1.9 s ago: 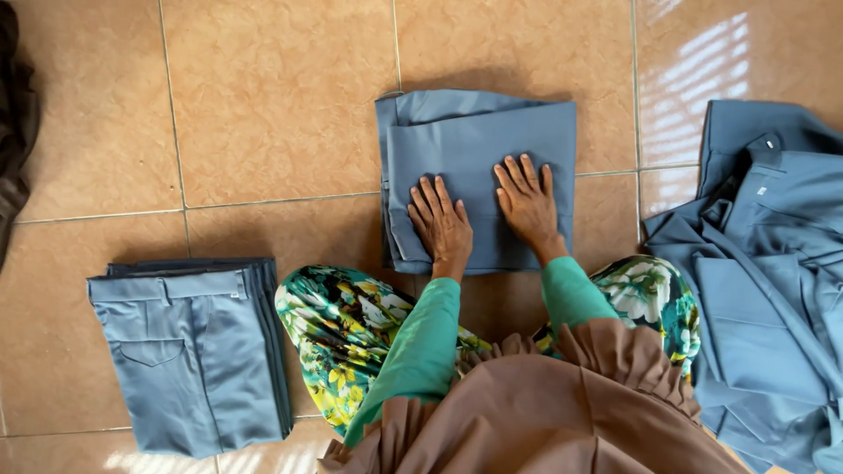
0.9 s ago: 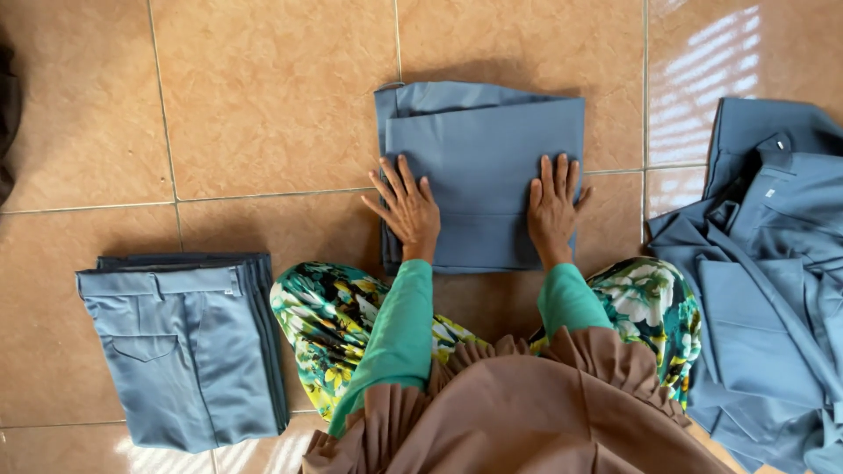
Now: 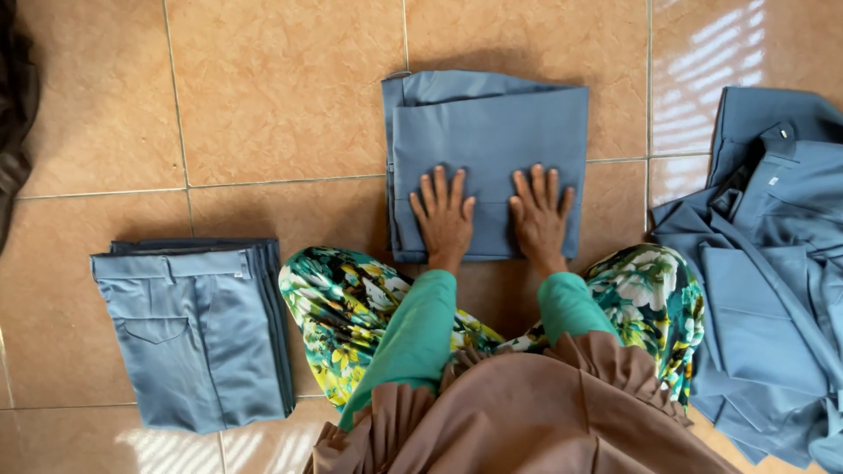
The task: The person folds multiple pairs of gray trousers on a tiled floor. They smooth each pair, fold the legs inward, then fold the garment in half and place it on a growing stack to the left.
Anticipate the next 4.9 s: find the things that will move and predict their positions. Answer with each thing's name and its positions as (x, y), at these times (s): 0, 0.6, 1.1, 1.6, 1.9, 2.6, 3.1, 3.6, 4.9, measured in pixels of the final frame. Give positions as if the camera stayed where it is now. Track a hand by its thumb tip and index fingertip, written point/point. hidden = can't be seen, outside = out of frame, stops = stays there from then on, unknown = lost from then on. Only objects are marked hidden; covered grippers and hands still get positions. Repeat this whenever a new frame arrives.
blue-gray trousers: (487, 167) (485, 173) (448, 199) (458, 167) (462, 170) (464, 176) (465, 173) stops
left hand: (472, 197)/(460, 170) (419, 205)/(379, 190) (423, 233)/(393, 228) (520, 203)/(517, 238) (458, 228)/(469, 228) (511, 240)/(501, 204) (525, 238)/(521, 206) (495, 157)/(500, 128) (486, 220)/(481, 192)
right hand: (512, 198)/(517, 173) (497, 272)/(512, 215) (520, 250)/(506, 226) (518, 204)/(519, 201) (513, 215)/(525, 201) (546, 116)/(564, 117) (551, 119)/(562, 118) (507, 151)/(530, 126) (488, 216)/(504, 189)

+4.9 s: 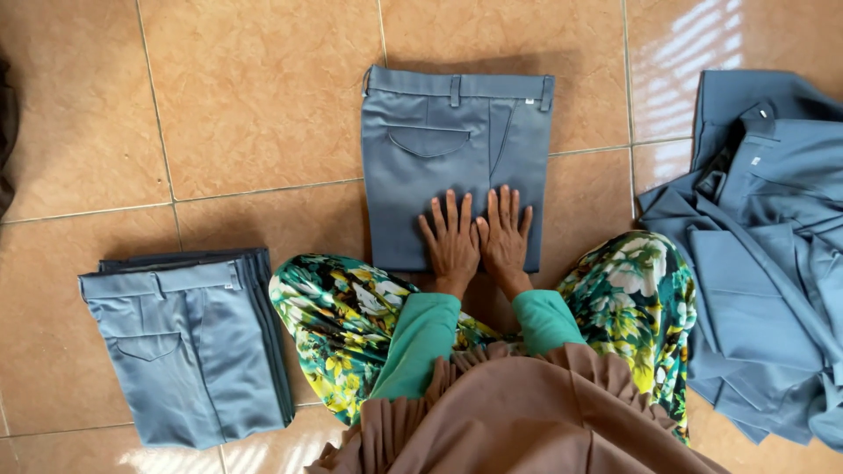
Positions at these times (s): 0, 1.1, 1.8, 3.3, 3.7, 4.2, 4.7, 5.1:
blue-gray trousers: (456, 171) (466, 175) (319, 171) (185, 372) stops
left hand: (475, 222)/(468, 194) (414, 173)/(390, 177) (245, 169)/(224, 171) (141, 347)/(89, 356) (195, 311)/(162, 308) (195, 309)/(162, 307) (229, 261)/(192, 251) (266, 240)/(230, 226)
right hand: (478, 218)/(492, 190) (514, 177)/(529, 167) (363, 183)/(385, 150) (185, 309)/(172, 289) (193, 305)/(177, 282) (190, 307)/(164, 284) (235, 254)/(219, 223) (277, 236)/(265, 202)

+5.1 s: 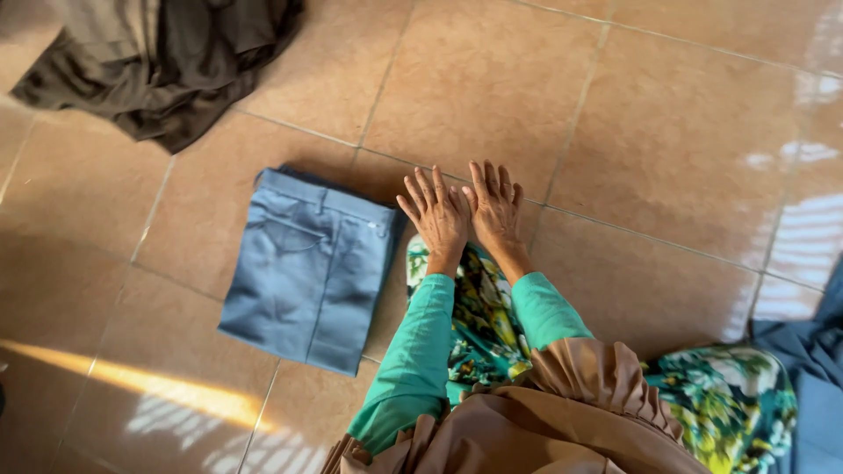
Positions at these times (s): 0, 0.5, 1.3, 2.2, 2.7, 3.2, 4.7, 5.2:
left hand: (453, 189)/(434, 167) (553, 216)/(544, 188) (778, 308)/(792, 281) outside outside outside/(806, 350) (712, 236)/(740, 210) (765, 239)/(755, 238)
right hand: (464, 190)/(472, 161) (564, 217)/(584, 195) (803, 322)/(840, 316) outside outside outside outside outside

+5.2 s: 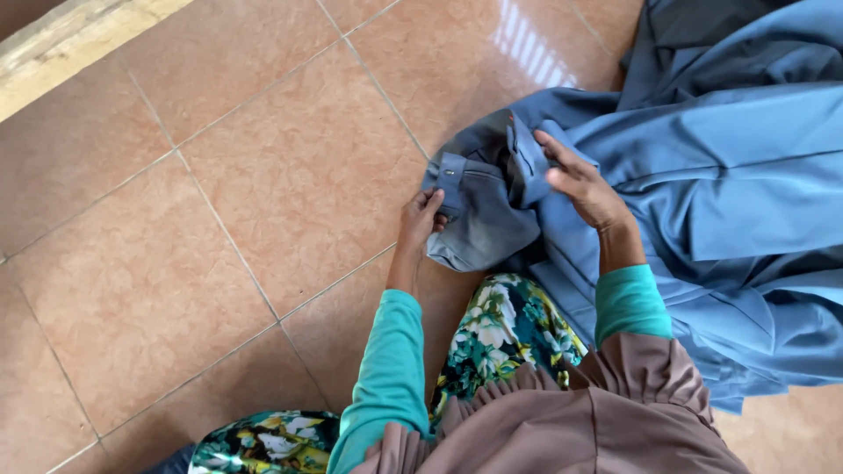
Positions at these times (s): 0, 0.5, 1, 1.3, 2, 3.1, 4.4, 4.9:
blue-gray trousers: (586, 178) (520, 204) (506, 217) (518, 213) (532, 189) (405, 240) (271, 311) (229, 318)
left hand: (441, 191)/(441, 190) (397, 214)/(402, 218) (383, 227)/(382, 234) (368, 242)/(350, 235) (396, 151)/(398, 159) (302, 349)/(269, 343) (316, 302)/(348, 288) (238, 373)/(258, 357)
right hand: (542, 173)/(541, 134) (455, 193)/(432, 179) (470, 234)/(456, 237) (495, 200)/(486, 213) (535, 172)/(540, 179) (381, 288)/(385, 290) (389, 315)/(360, 291) (384, 328)/(362, 319)

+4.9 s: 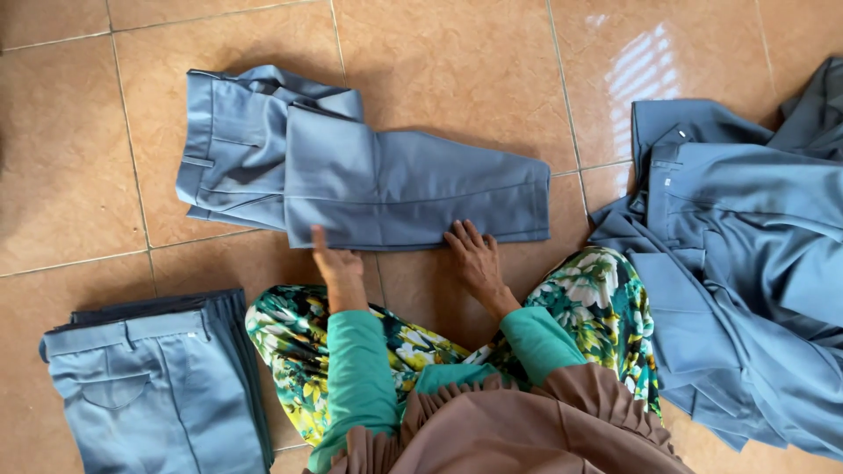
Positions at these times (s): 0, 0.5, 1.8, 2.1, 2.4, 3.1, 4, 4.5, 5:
blue-gray trousers: (362, 171) (359, 172) (368, 173) (369, 172) (369, 172) (372, 174) (452, 179) (422, 163) (401, 175)
left hand: (314, 235)/(327, 232) (381, 211)/(382, 239) (375, 248)/(384, 233) (379, 240)/(383, 233) (389, 243)/(389, 231) (386, 243)/(384, 239) (513, 196)/(505, 183) (491, 171)/(490, 173) (426, 185)/(411, 177)
right hand: (462, 251)/(445, 235) (523, 183)/(545, 183) (537, 220)/(552, 210) (537, 230)/(548, 226) (545, 226)/(554, 224) (533, 221)/(555, 213) (680, 188)/(665, 171) (512, 180)/(523, 150) (449, 186)/(453, 165)

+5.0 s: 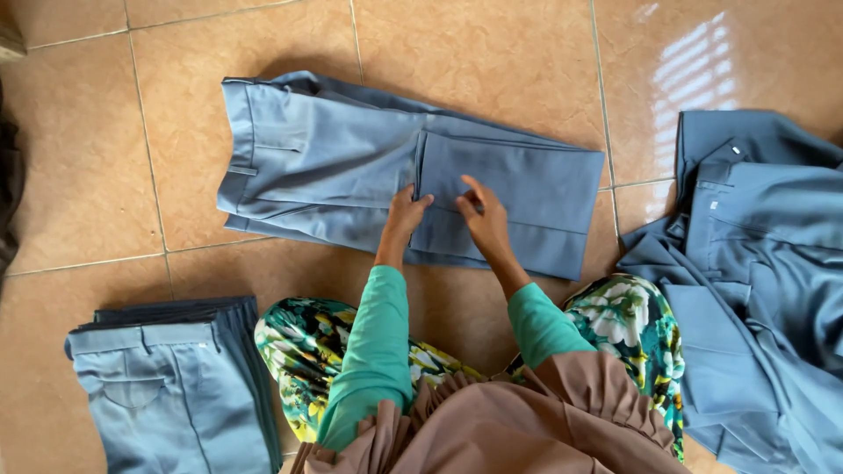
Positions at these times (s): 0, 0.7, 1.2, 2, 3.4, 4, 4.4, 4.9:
blue-gray trousers: (411, 182) (412, 180) (412, 180) (456, 205) (446, 202) (454, 194) stops
left hand: (436, 194)/(422, 183) (469, 196)/(465, 171) (460, 201)/(454, 175) (331, 257)/(296, 232) (321, 180)/(316, 160) (371, 121)/(359, 114) (428, 142)/(432, 126) (486, 186)/(471, 183)
right hand: (459, 199)/(465, 177) (559, 183)/(567, 161) (508, 213)/(515, 187) (498, 217)/(507, 193) (418, 166)/(414, 153) (453, 115)/(452, 116) (463, 140)/(456, 129) (562, 159)/(555, 147)

